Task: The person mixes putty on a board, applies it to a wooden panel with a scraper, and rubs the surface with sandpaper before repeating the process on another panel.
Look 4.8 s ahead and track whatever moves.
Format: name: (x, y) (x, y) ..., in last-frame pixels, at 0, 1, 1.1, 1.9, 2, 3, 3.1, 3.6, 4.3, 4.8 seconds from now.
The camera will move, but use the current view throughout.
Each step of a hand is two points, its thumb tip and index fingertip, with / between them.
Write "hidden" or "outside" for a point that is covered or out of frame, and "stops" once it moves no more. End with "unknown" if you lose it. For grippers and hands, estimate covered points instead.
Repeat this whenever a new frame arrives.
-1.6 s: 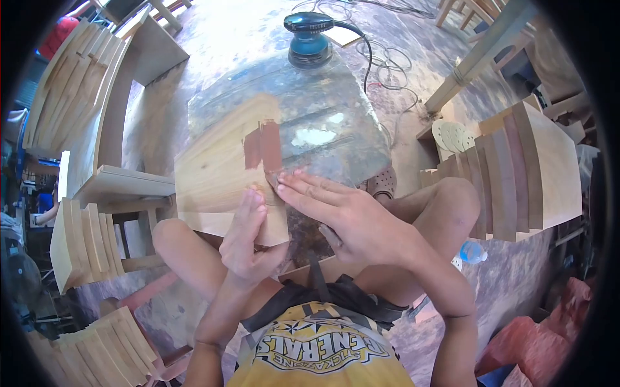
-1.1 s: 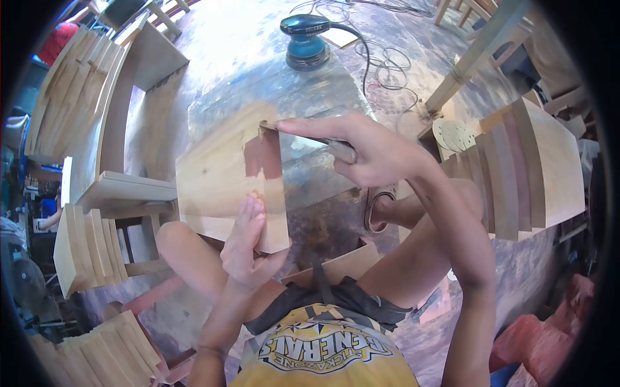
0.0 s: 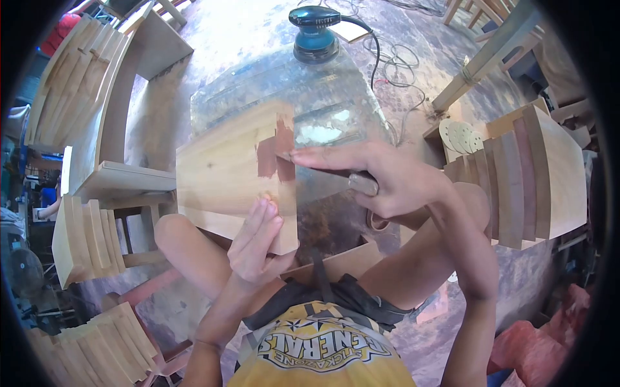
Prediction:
curved light wooden panel: (235, 174) (246, 169) stops
wide metal putty scraper: (327, 171) (339, 118) (338, 117) (332, 163) (331, 154) (334, 138) (345, 140) (332, 127) (328, 149) (321, 131)
left hand: (289, 230)/(276, 213) (333, 192)/(344, 170) (334, 192)/(345, 166) (335, 197)/(336, 183) (335, 196)/(337, 183) (336, 197)/(339, 187) stops
right hand: (360, 185)/(298, 154) (362, 121)/(319, 112) (360, 122)/(319, 112) (353, 161)/(315, 156) (353, 154)/(315, 150) (348, 161)/(315, 134) (348, 176)/(319, 138) (351, 133)/(316, 123) (354, 146)/(318, 152) (343, 127)/(305, 134)

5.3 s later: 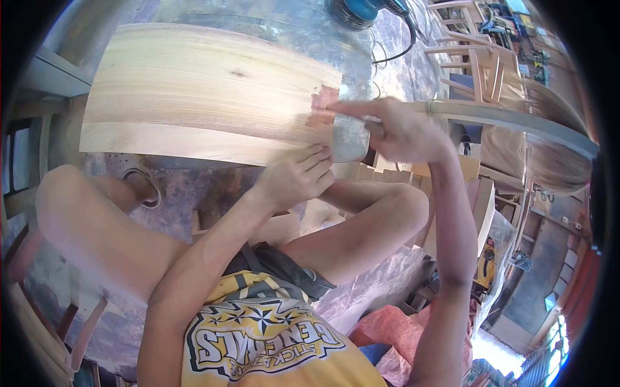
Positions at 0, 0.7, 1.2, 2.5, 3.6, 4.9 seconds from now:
curved light wooden panel: (215, 93) (222, 96) (275, 105) (348, 137) (345, 133) (333, 77)
wide metal putty scraper: (351, 118) (346, 149) (391, 115) (418, 141) (400, 201) (451, 164)
left hand: (318, 175)/(325, 168) (326, 189)/(330, 182) (310, 185)/(329, 162) (313, 213)/(353, 193) (314, 217)/(345, 195) (245, 29)/outside
right hand: (382, 133)/(334, 112) (378, 154)/(331, 129) (406, 134)/(390, 94) (426, 161)/(414, 106) (402, 211)/(411, 174) (469, 192)/(473, 147)

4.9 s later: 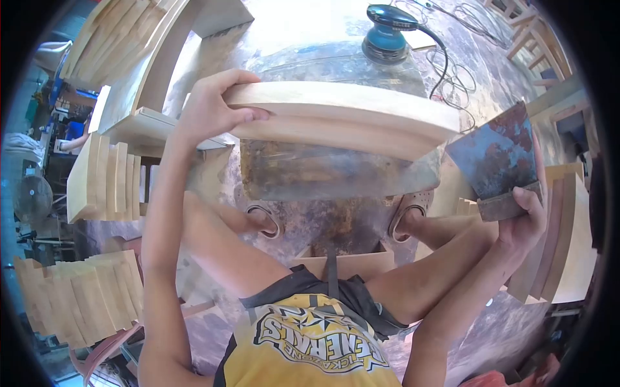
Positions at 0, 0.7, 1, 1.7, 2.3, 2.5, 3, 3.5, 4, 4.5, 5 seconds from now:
curved light wooden panel: (339, 116) (306, 111) (288, 106) (271, 112) (271, 115) (273, 113) (270, 117) (269, 116) (269, 116) (271, 113) (261, 120)
wide metal putty scraper: (497, 162) (498, 174) (395, 142) (289, 89) (308, 105) (306, 89) (293, 95) (296, 96) (310, 123) (367, 96) (326, 101)
left hand: (259, 109)/(259, 79) (283, 111)/(289, 84) (252, 107)/(239, 69) (248, 110)/(241, 80) (247, 110)/(242, 78) (248, 109)/(242, 79) (247, 110)/(242, 80) (246, 109)/(241, 79) (245, 107)/(241, 79) (247, 111)/(242, 80) (250, 107)/(243, 87)
right hand: (522, 190)/(525, 131) (521, 204)/(526, 137) (449, 208)/(422, 90) (334, 131)/(271, 89) (336, 148)/(284, 104) (340, 124)/(286, 87) (346, 127)/(281, 98) (345, 125)/(286, 102) (346, 132)/(295, 112) (370, 90)/(349, 65) (304, 82)/(315, 75)

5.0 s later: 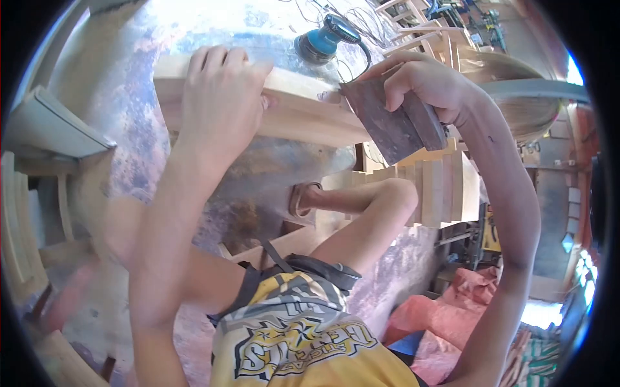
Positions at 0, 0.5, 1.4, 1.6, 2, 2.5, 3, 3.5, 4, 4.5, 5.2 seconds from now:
curved light wooden panel: (279, 108) (289, 107) (292, 110) (290, 112) (284, 108) (280, 104) (292, 112) (325, 125) (315, 124) (259, 96) (291, 105)
wide metal putty scraper: (389, 116) (386, 101) (373, 121) (393, 108) (379, 121) (427, 154) (425, 163) (429, 167) (432, 171) (432, 171) (416, 169)
left hand: (263, 90)/(262, 66) (265, 86)/(260, 71) (257, 97)/(264, 65) (257, 94)/(264, 63) (260, 93)/(268, 59) (272, 90)/(278, 55) (327, 103)/(344, 87) (390, 139)/(384, 122) (376, 137)/(368, 136) (328, 147)/(336, 134) (317, 84)/(326, 48)
right hand: (393, 103)/(360, 86) (416, 98)/(358, 74) (398, 113)/(348, 95) (420, 110)/(371, 88) (386, 117)/(347, 94) (446, 176)/(426, 129) (428, 175)/(428, 151) (427, 180)/(429, 160) (434, 181)/(429, 166) (433, 180)/(432, 160) (424, 175)/(425, 152)

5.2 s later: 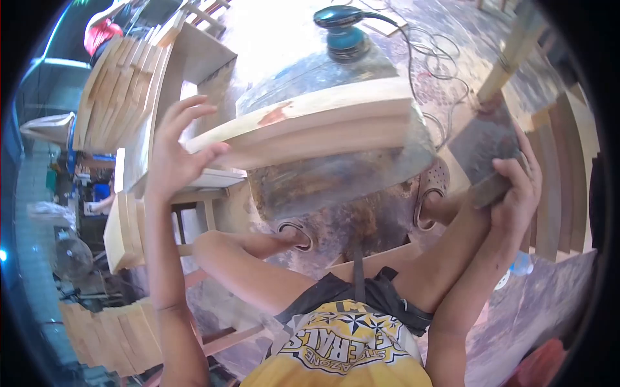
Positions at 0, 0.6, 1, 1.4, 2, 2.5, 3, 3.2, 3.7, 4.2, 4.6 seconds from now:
curved light wooden panel: (305, 126) (314, 123) (317, 135) stops
wide metal putty scraper: (487, 152) (470, 140) (473, 145) (469, 146) (462, 143) (470, 147) (475, 147) (477, 146) (492, 162) (491, 148) (486, 138)
left hand: (221, 136)/(210, 109) (196, 145)/(215, 129) (208, 150)/(236, 148) (219, 150)/(240, 153) (230, 154)/(237, 162) (332, 142)/(304, 118) (378, 138)/(369, 106) (375, 128)/(372, 101) (364, 116)/(374, 102) (364, 108)/(369, 111) (381, 126)/(377, 102)
right hand: (499, 161)/(500, 115) (484, 148)/(489, 105) (485, 151)/(492, 109) (481, 149)/(488, 108) (475, 148)/(481, 105) (486, 157)/(491, 110) (491, 168)/(500, 122) (487, 159)/(501, 127) (498, 162)/(489, 165) (489, 148)/(486, 158) (472, 165)/(469, 150)

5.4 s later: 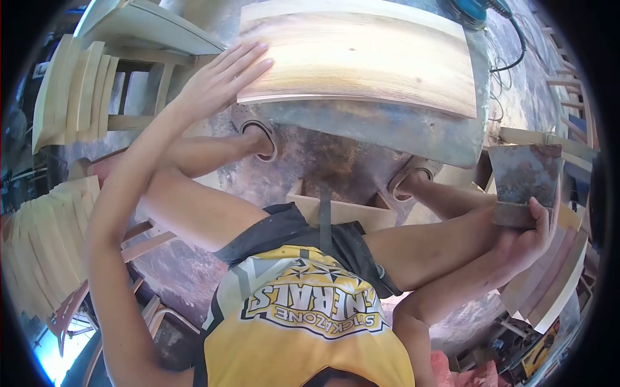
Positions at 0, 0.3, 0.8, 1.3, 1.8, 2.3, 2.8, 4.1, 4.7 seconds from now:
wide metal putty scraper: (524, 184) (524, 189) (429, 104) (302, 90) (295, 86) (285, 90) (268, 78) (298, 125) (519, 179)
left hand: (233, 80)/(269, 56) (245, 63)/(276, 40) (231, 112)/(255, 90) (207, 124)/(206, 105) (205, 123)/(202, 103) (209, 120)/(203, 118) (210, 116)/(205, 109) (204, 108)/(197, 84) (256, 59)/(253, 79)
right hand: (536, 200)/(551, 169) (532, 205)/(549, 179) (422, 149)/(423, 91) (299, 122)/(276, 96) (316, 117)/(278, 103) (310, 78)/(276, 92) (295, 63)/(258, 79) (327, 151)/(277, 120) (516, 213)/(533, 153)

